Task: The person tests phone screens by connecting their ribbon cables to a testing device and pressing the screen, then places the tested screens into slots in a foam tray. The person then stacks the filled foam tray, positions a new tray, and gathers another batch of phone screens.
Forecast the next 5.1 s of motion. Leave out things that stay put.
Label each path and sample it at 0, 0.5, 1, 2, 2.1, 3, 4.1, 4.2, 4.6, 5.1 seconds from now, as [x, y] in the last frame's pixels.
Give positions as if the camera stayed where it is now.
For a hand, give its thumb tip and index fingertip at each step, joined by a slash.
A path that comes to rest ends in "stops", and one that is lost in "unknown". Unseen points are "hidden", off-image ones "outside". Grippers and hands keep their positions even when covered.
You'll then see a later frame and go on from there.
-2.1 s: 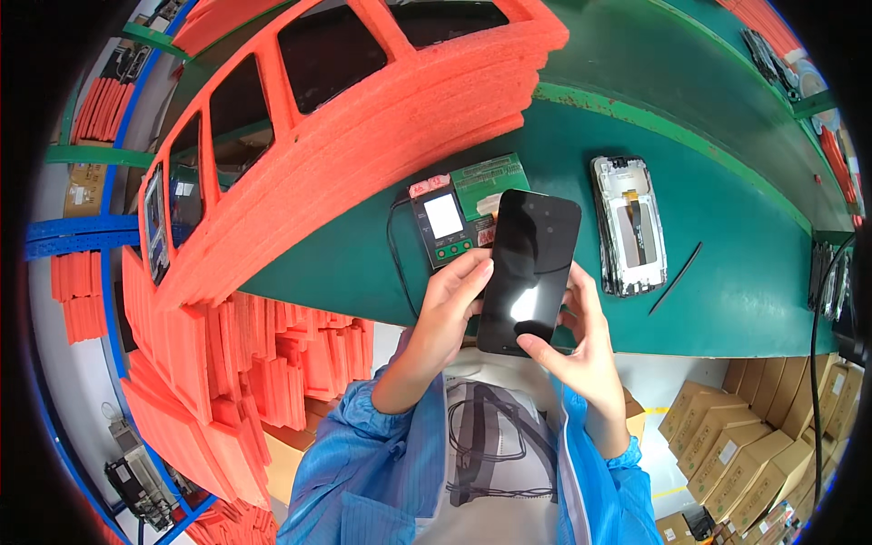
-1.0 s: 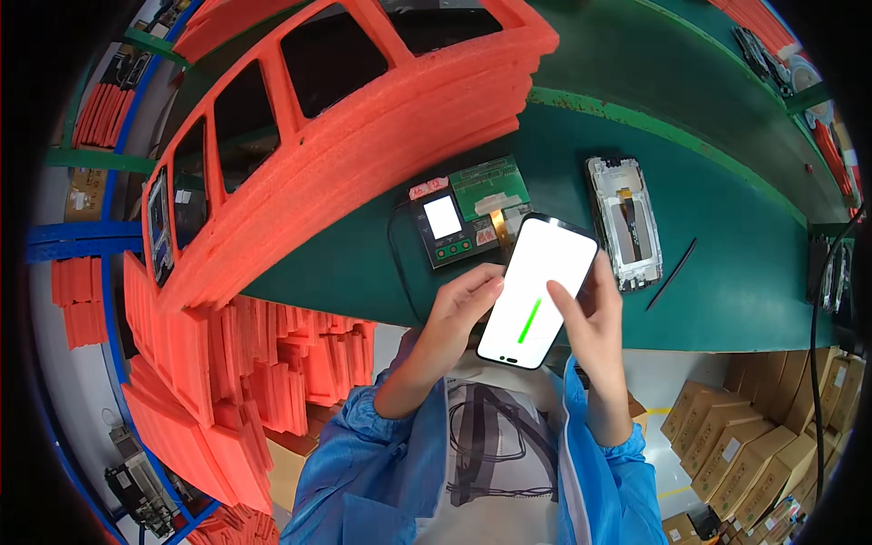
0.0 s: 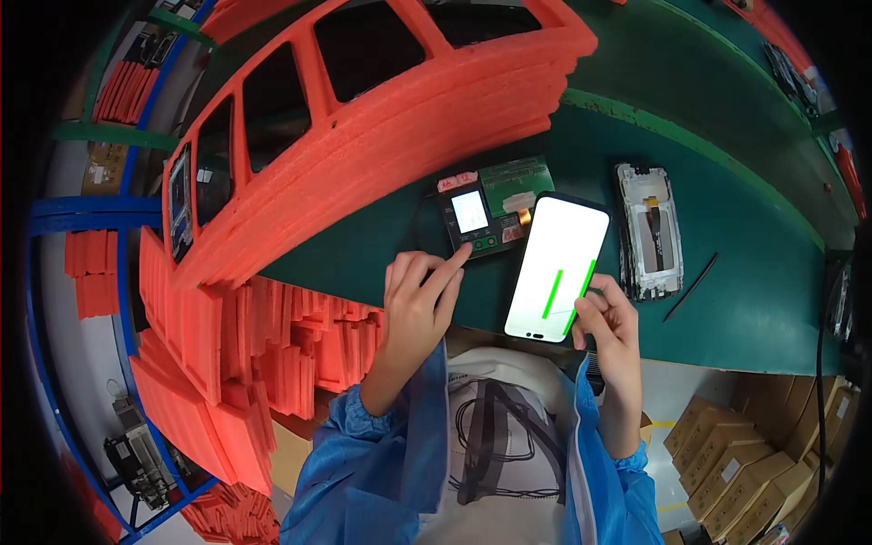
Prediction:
phone screen: [556, 268] [551, 348] [554, 366] [544, 351] [543, 352] [183, 124] [215, 156] stops
phone screen: [650, 230] [650, 230] [650, 230] [650, 230] [650, 230] [650, 230] [597, 287] [590, 297] [564, 305] [566, 301]
orange tester ribbon cable: [525, 217] [532, 251] [533, 258] [527, 239] [530, 252] [540, 247] stops
left hand: [459, 274]/[466, 247] [530, 311]/[530, 301] [525, 303]/[526, 295] [533, 306]/[530, 300] [522, 289]/[522, 282] [184, 160]/[181, 153] [547, 293]/[551, 274] [548, 293]/[551, 284] [553, 293]/[547, 272] [557, 293]/[550, 274]
right hand: [578, 301]/[572, 283] [555, 336]/[572, 323] [557, 353]/[575, 334] [552, 341]/[567, 324] [553, 343]/[566, 325] [687, 257]/[697, 244] [618, 299]/[610, 289] [601, 306]/[601, 304] [561, 317]/[565, 320] [560, 313]/[564, 319]

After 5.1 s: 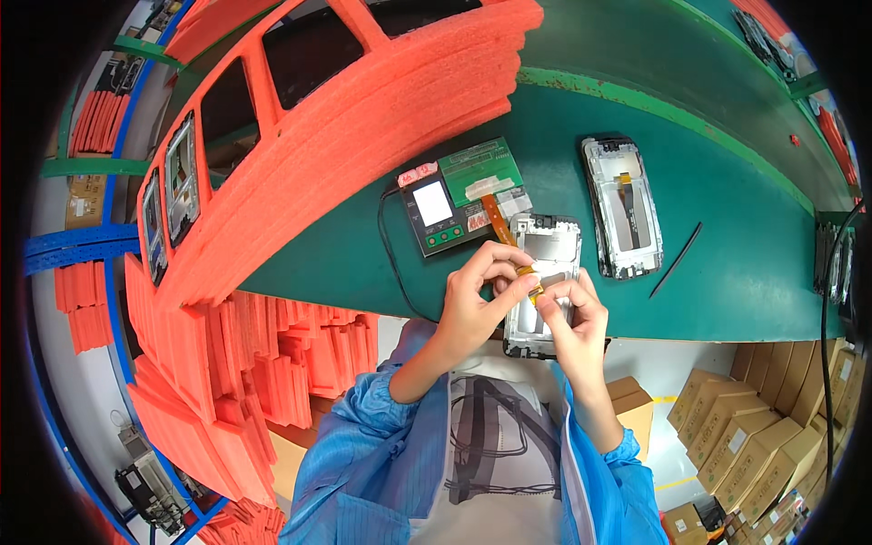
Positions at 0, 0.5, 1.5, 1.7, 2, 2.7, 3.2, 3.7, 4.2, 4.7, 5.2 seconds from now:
phone screen: [544, 286] [550, 282] [547, 308] [567, 330] [566, 276] [538, 206] [521, 208] [513, 236] [511, 239] [519, 261] [527, 243]
left hand: [532, 279]/[523, 260] [533, 284]/[525, 261] [472, 315]/[470, 301] [563, 407]/[561, 397] [587, 427]/[585, 416] [620, 422]/[622, 410] [573, 327]/[567, 322] [474, 254]/[480, 242] [461, 246]/[482, 244] [473, 264]/[494, 262] [430, 257]/[431, 242]
right hand: [538, 299]/[544, 305] [544, 296]/[546, 301] [565, 296]/[560, 285] [598, 287]/[564, 291] [591, 274]/[559, 262] [566, 210]/[552, 225] [557, 225]/[543, 230] [555, 252]/[535, 267] [511, 325]/[544, 253] [546, 287]/[550, 259] [545, 288]/[540, 277]

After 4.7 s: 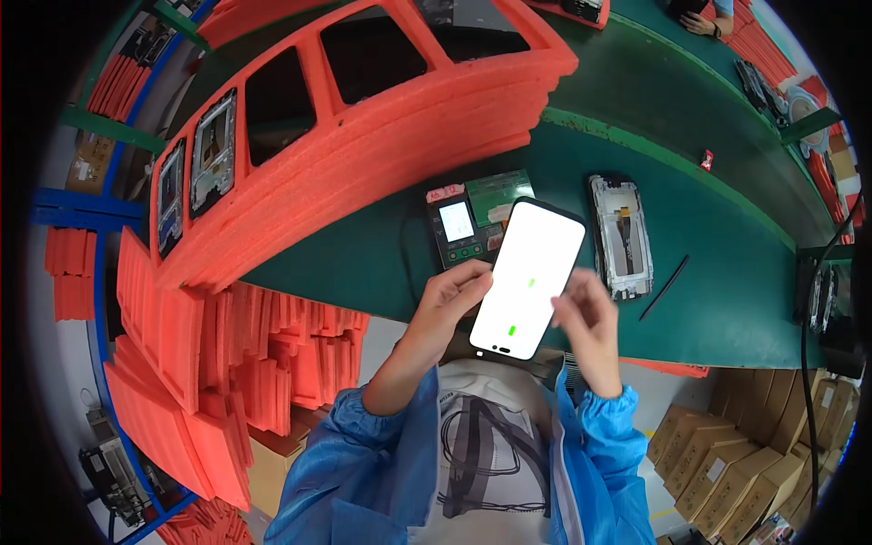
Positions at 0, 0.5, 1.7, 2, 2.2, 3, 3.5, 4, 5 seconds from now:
phone screen: [527, 279] [535, 265] [512, 341] [509, 339] [513, 357] [257, 120] [269, 108] stops
phone screen: [621, 237] [621, 237] [621, 237] [621, 237] [621, 237] [621, 237] [621, 237] [617, 238] [561, 312]
left hand: [488, 278]/[505, 279] [448, 268]/[451, 254] [505, 306]/[504, 299] [505, 300]/[510, 294] [498, 317]/[496, 286] [273, 61]/[259, 40] [328, 40]/[326, 38] [491, 290]/[497, 275] [537, 286]/[533, 293]
right hand: [551, 304]/[556, 279] [549, 305]/[545, 296] [545, 332]/[539, 312] [541, 331]/[536, 312] [545, 347]/[541, 326] [305, 378]/[283, 330] [344, 317]/[352, 301] [645, 232]/[654, 232] [567, 314]/[565, 321]

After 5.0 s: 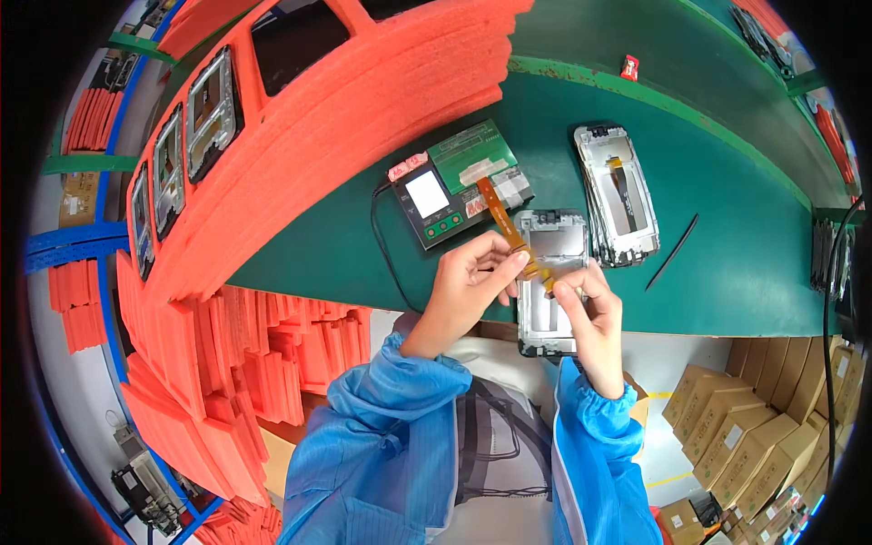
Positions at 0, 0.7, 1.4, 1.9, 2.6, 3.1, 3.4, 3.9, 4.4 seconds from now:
phone screen: [553, 283] [547, 279] [545, 278] [543, 279] [529, 330] [517, 255] [507, 259] stops
orange tester ribbon cable: [508, 228] [504, 227] [504, 227] [510, 229] [490, 241] stops
left hand: [521, 257]/[518, 265] [523, 266]/[520, 269] [525, 278]/[524, 279] [427, 265]/[424, 239] [466, 321]/[477, 275] [477, 268]/[484, 255] [459, 248]/[479, 251] [457, 254]/[477, 257] [462, 258]/[480, 267]
right hand: [557, 287]/[557, 295] [544, 284]/[546, 287] [543, 283]/[545, 285] [548, 283]/[548, 276] [557, 301]/[536, 289] [558, 289]/[548, 267] [507, 323]/[534, 248] [497, 331]/[530, 249] [500, 331]/[530, 252]

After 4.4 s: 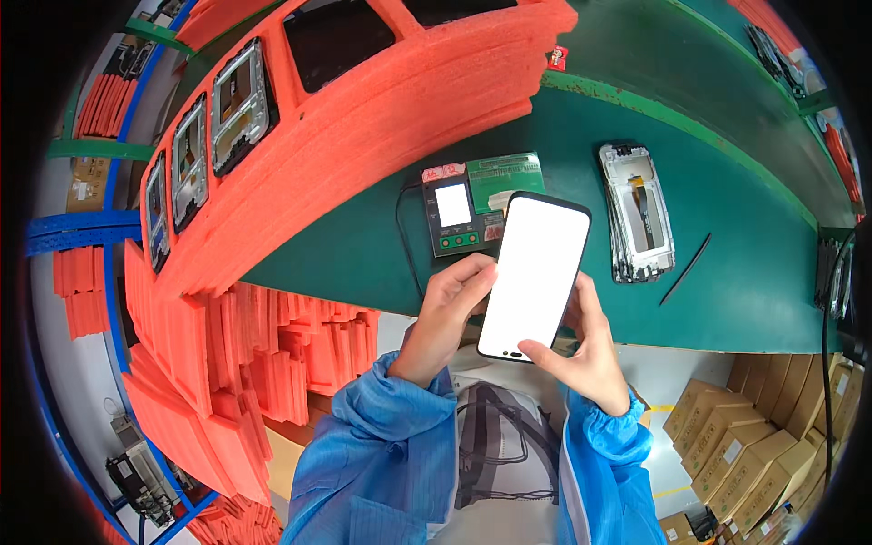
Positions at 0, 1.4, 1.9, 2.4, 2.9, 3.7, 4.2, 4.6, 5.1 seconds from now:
phone screen: [534, 277] [548, 312] [528, 335] [539, 358] [287, 111] [327, 35] stops
phone screen: [638, 213] [638, 213] [638, 213] [638, 213] [638, 213] [648, 247] [608, 289] [563, 308] [557, 307]
left hand: [491, 268]/[507, 278] [450, 274]/[448, 261] [518, 301]/[520, 292] [507, 379]/[522, 325] [280, 29]/outside [470, 175]/[460, 140] [534, 305]/[535, 280] stops
right hand: [523, 341]/[555, 266] [569, 315]/[573, 293] [555, 347]/[564, 327] [564, 357]/[566, 337] [656, 223]/[674, 214] [671, 271]/[666, 224] [624, 302]/[618, 295] [563, 319]/[566, 320] [556, 317]/[556, 316]

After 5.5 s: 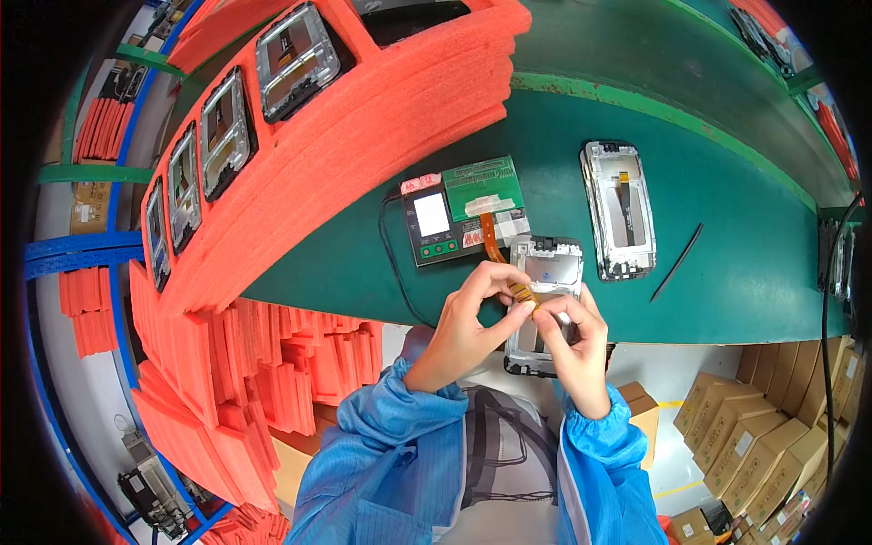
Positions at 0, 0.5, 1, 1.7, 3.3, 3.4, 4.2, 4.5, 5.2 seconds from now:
phone screen: [544, 307] [542, 307] [534, 326] [525, 280] [529, 286] [532, 290] [528, 272] [525, 295] [516, 348]
orange tester ribbon cable: [495, 252] [508, 263] [490, 229] [490, 229] [490, 229] [490, 229] [490, 229] [490, 229] [491, 251]
left hand: [529, 310]/[522, 278] [449, 284]/[441, 247] [482, 327]/[485, 299] [484, 253]/[504, 242] [486, 258]/[506, 257] [489, 262]/[509, 262] [421, 275]/[421, 253] [422, 279]/[423, 257] [496, 314]/[498, 308]
right hand: [540, 316]/[542, 315] [547, 311]/[546, 313] [562, 313]/[548, 300] [518, 344]/[549, 261] [517, 339]/[547, 267] [524, 328]/[552, 261] [555, 298]/[546, 280] [546, 311]/[546, 294] [533, 361]/[538, 336]

